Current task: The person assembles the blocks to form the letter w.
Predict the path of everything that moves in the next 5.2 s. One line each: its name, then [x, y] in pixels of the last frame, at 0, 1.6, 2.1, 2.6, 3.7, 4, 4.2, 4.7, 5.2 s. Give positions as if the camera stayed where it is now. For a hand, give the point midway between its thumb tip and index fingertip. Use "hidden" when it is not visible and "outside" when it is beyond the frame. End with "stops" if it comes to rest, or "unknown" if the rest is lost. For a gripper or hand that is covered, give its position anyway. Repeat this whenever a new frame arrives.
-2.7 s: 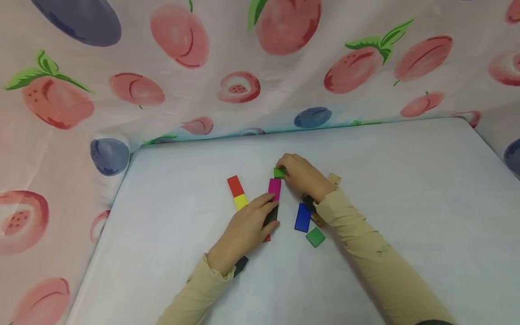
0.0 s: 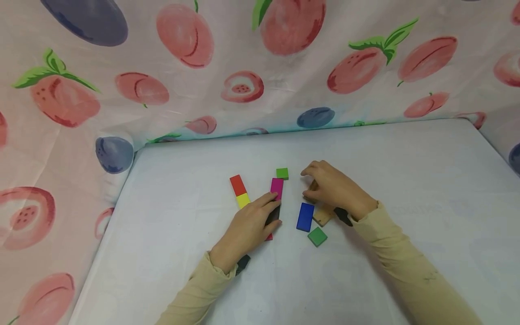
striped wooden block: [311, 192] [307, 190] [305, 188] [305, 188] [299, 187] [297, 188] stops
right hand: [304, 185] [302, 188] [300, 189] [303, 187] [300, 187] [298, 187] [297, 188] stops

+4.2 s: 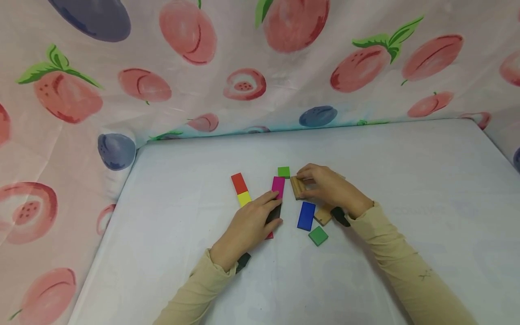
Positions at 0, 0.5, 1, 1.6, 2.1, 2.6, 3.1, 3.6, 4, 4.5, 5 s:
right hand: [299, 186] [296, 188] [295, 187] [294, 188] [299, 190] [302, 197] [303, 204] [303, 209] [301, 215] [301, 215] [304, 212]

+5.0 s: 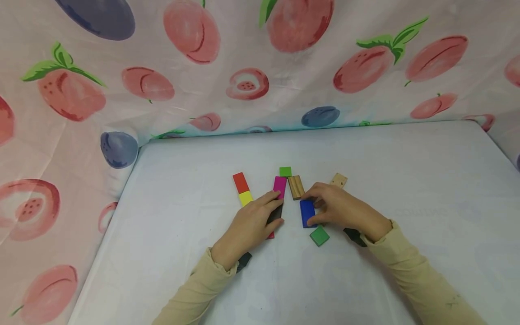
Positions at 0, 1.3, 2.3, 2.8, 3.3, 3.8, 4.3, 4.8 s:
right hand: [305, 212] [305, 210] [304, 210] [306, 212] [311, 221] [316, 231] [319, 239] [319, 239]

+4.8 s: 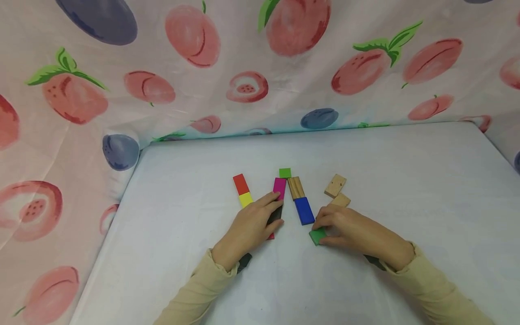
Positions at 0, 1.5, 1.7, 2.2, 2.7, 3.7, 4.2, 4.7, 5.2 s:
long plain wooden block: [339, 202] [339, 202] [339, 202] [339, 202] [332, 209] [331, 208] [328, 207] stops
right hand: [319, 239] [316, 230] [316, 230] [321, 221] [328, 214] [329, 214] [326, 214] stops

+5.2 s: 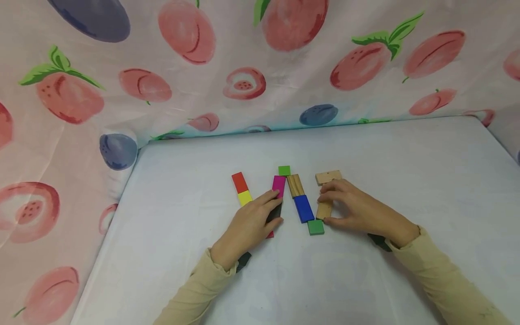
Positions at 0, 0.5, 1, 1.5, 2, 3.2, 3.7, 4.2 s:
right hand: [323, 213] [322, 213] [322, 200] [321, 188] [326, 180] [325, 173] stops

